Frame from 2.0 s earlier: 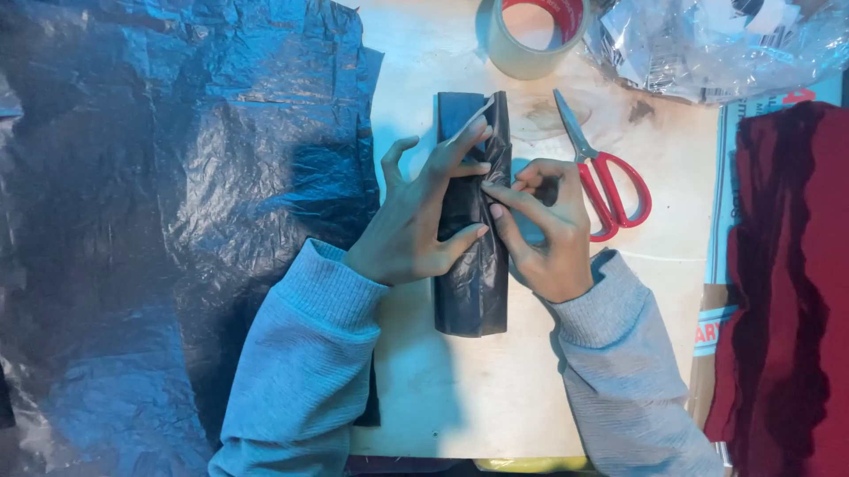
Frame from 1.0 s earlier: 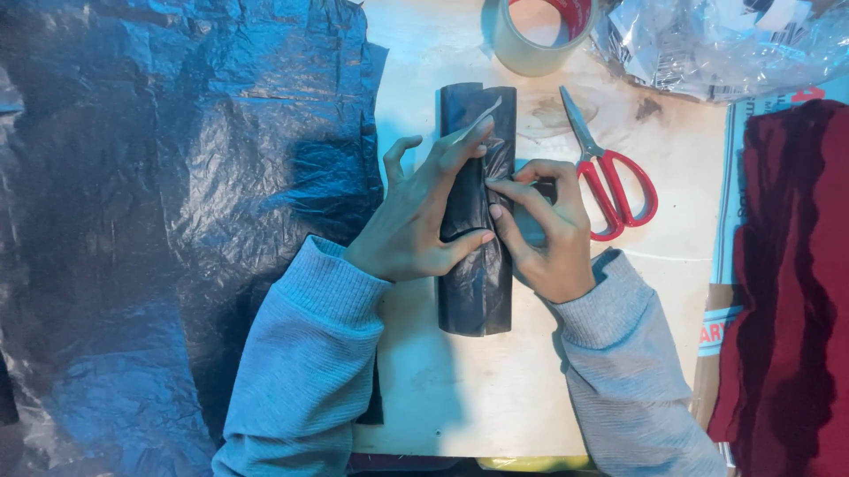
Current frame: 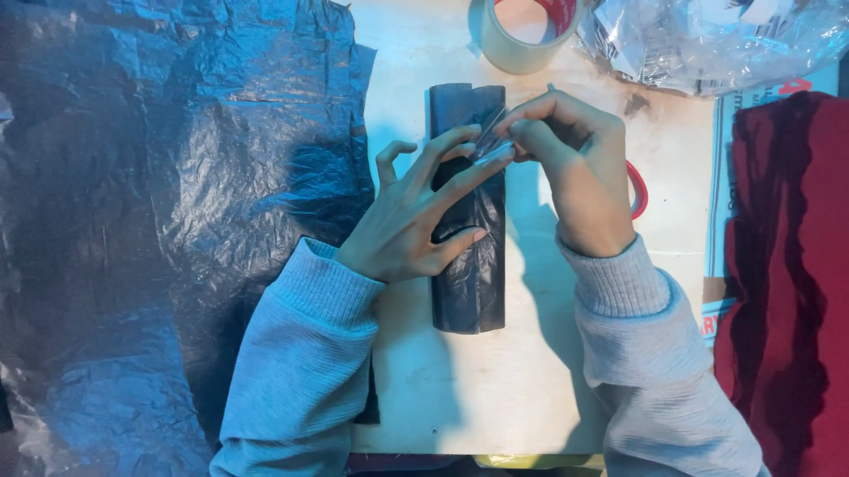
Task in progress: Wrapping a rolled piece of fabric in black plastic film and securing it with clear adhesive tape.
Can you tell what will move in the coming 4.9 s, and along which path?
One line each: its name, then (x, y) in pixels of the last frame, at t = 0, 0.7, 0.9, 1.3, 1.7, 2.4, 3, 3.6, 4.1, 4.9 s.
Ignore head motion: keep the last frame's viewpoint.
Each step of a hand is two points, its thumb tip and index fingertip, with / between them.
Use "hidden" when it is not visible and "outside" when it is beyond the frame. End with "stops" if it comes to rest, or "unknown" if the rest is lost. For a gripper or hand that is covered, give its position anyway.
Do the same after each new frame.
strip of clear adhesive tape: (494, 136) (511, 140) (512, 141) (519, 156) (516, 158) (508, 162) (511, 162) (492, 175) (490, 175) (487, 186)
left hand: (484, 234)/(505, 159) (471, 226)/(484, 144) (471, 232)/(477, 146) (476, 227)/(472, 166) (477, 226)/(471, 160) (481, 232)/(474, 163) (478, 230)/(474, 162) (478, 232)/(469, 167) (485, 249)/(471, 166) (486, 248)/(475, 161)
right hand: (516, 126)/(497, 131) (491, 191)/(529, 143) (490, 190)/(530, 144) (495, 193)/(538, 153) (493, 195)/(531, 155) (494, 198)/(526, 161) (487, 200)/(526, 160) (485, 205)/(508, 174) (497, 205)/(513, 173) (495, 186)/(501, 182)

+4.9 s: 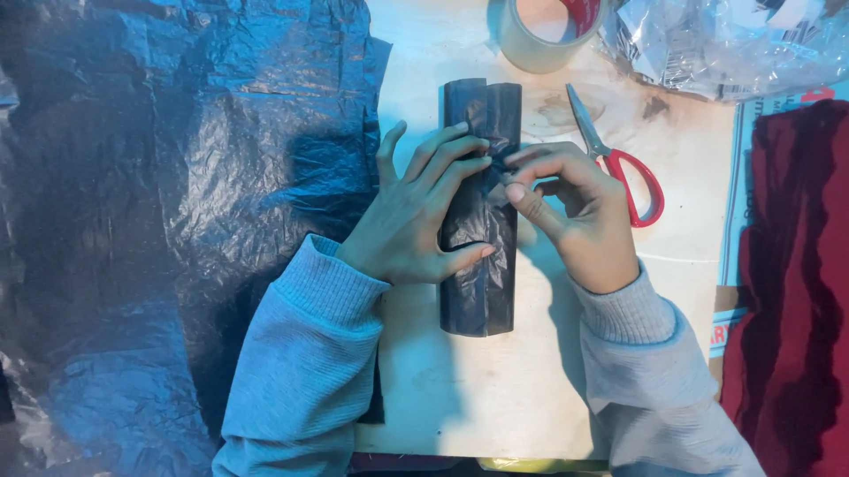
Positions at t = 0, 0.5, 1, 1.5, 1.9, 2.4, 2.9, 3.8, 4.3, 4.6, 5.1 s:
strip of clear adhesive tape: (501, 189) (497, 168) (498, 165) (501, 164) (497, 166) (493, 169) (493, 178) (489, 187) stops
right hand: (510, 190)/(516, 186) (490, 189)/(515, 153) (486, 190)/(519, 146) (496, 184)/(523, 136) (490, 189)/(516, 142) (488, 189)/(513, 141) (490, 194)/(513, 125) (495, 194)/(498, 191) (494, 191)/(500, 187) (497, 195)/(501, 194) (490, 194)/(497, 194)

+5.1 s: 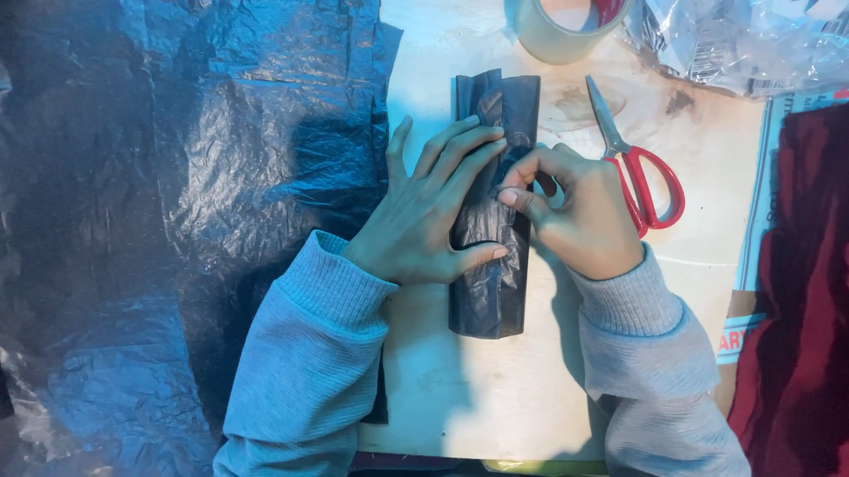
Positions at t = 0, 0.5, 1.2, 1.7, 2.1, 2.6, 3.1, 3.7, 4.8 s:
black plastic-wrapped fabric roll: (491, 207) (491, 207) (490, 207) (491, 207) (492, 207) (505, 193) (494, 177) (498, 192) (493, 203)
left hand: (511, 251)/(504, 144) (511, 251)/(503, 145) (513, 252)/(505, 144) (512, 253)/(505, 145) (510, 252)/(505, 143) (531, 226)/(503, 107) (494, 167)/(487, 138) (493, 181)/(488, 157) (494, 172)/(490, 151)
right hand: (504, 191)/(512, 191) (506, 192)/(510, 190) (507, 193)/(514, 187) (519, 167)/(541, 146) (498, 176)/(556, 111) (523, 172)/(585, 115) (510, 196)/(541, 118) (513, 203)/(542, 121) (527, 188)/(535, 130)

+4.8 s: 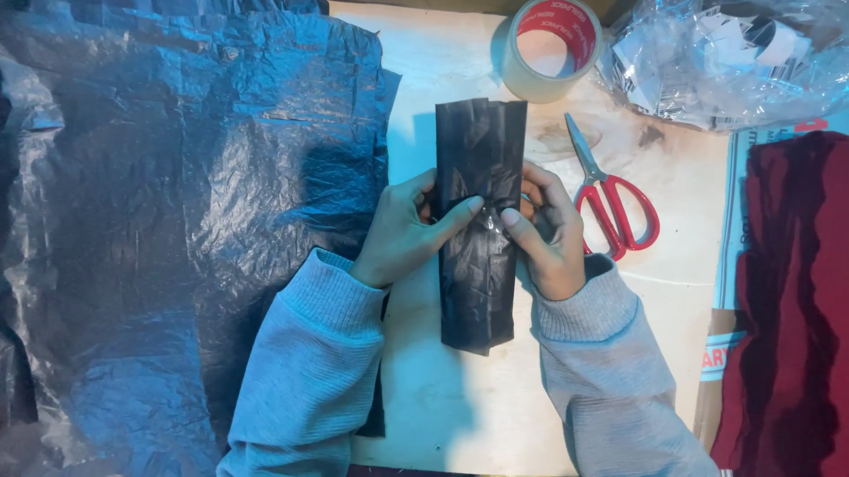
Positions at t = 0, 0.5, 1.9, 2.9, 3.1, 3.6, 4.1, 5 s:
black plastic-wrapped fabric roll: (479, 225) (482, 207) (482, 227) (458, 151) (463, 152) (464, 149) (466, 159) (479, 266)
strip of clear adhesive tape: (490, 221) (489, 202) (491, 221) hidden hidden (482, 152) (485, 159) hidden
left hand: (478, 197)/(476, 180) (480, 211)/(459, 143) (468, 211)/(472, 186) (466, 202)/(437, 125) (470, 208)/(443, 126) (469, 206)/(442, 124) (469, 215)/(453, 130) (468, 207)/(475, 184)
right hand: (509, 212)/(516, 162) (504, 219)/(527, 150) (504, 213)/(504, 183) (481, 239)/(523, 148) (473, 246)/(517, 150) (466, 262)/(520, 151) (499, 241)/(511, 153) (514, 208)/(505, 214)

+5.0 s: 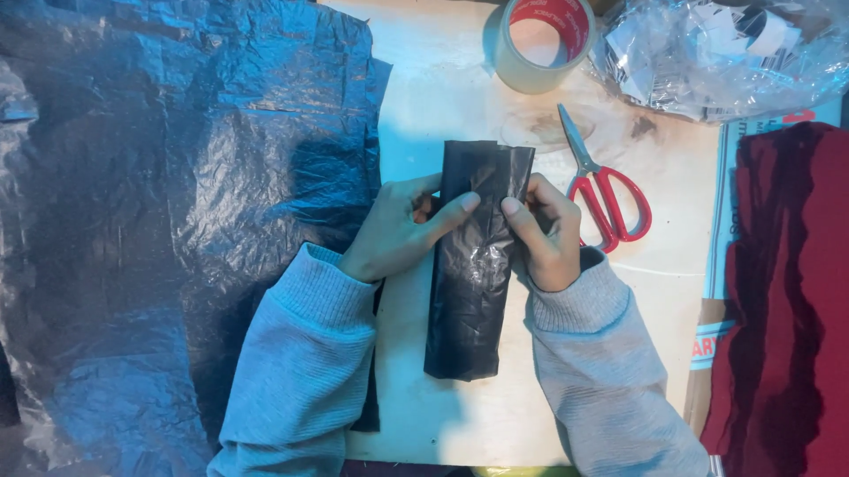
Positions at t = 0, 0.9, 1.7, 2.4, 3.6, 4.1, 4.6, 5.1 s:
black plastic-wrapped fabric roll: (474, 258) (474, 283) (473, 283) (473, 285) (465, 273) stops
left hand: (463, 199)/(469, 176) (481, 201)/(484, 184) (455, 187)/(458, 205) (473, 191)/(472, 195) (468, 199)/(469, 194) (473, 202)/(466, 178) (438, 199)/(450, 189) (449, 179)/(441, 175)
right hand: (509, 200)/(499, 205) (507, 185)/(506, 196) (502, 189)/(508, 186) (492, 189)/(510, 166) (475, 173)/(476, 150) (462, 178)/(453, 160) (459, 167)/(450, 164) (454, 178)/(452, 175)

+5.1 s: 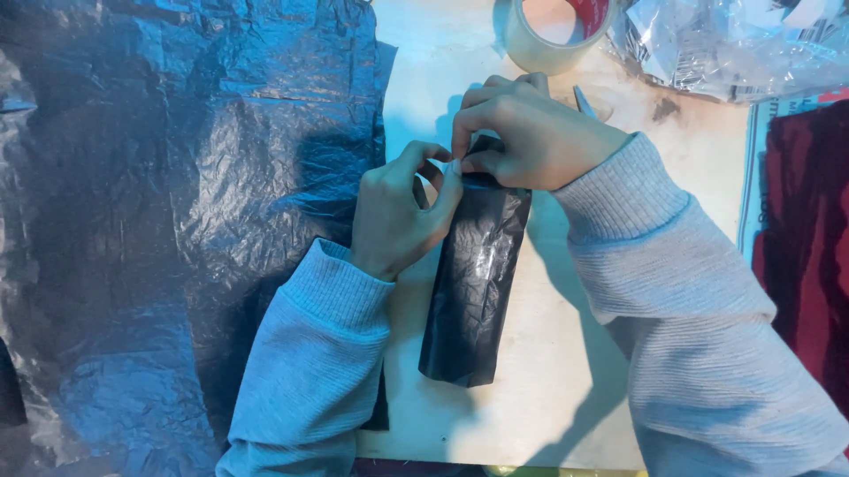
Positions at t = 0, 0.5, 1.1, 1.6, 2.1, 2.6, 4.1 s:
left hand: (458, 167)/(450, 162) (473, 187)/(464, 208) (467, 187)/(462, 200) (469, 174)/(472, 201) (469, 185)/(453, 210) (455, 169)/(452, 171) (465, 173)/(455, 177)
right hand: (464, 166)/(461, 163) (463, 171)/(464, 174) (480, 164)/(472, 158) (481, 166)/(475, 167) (480, 180)/(456, 143) (474, 167)/(462, 155) (472, 211)/(471, 192)

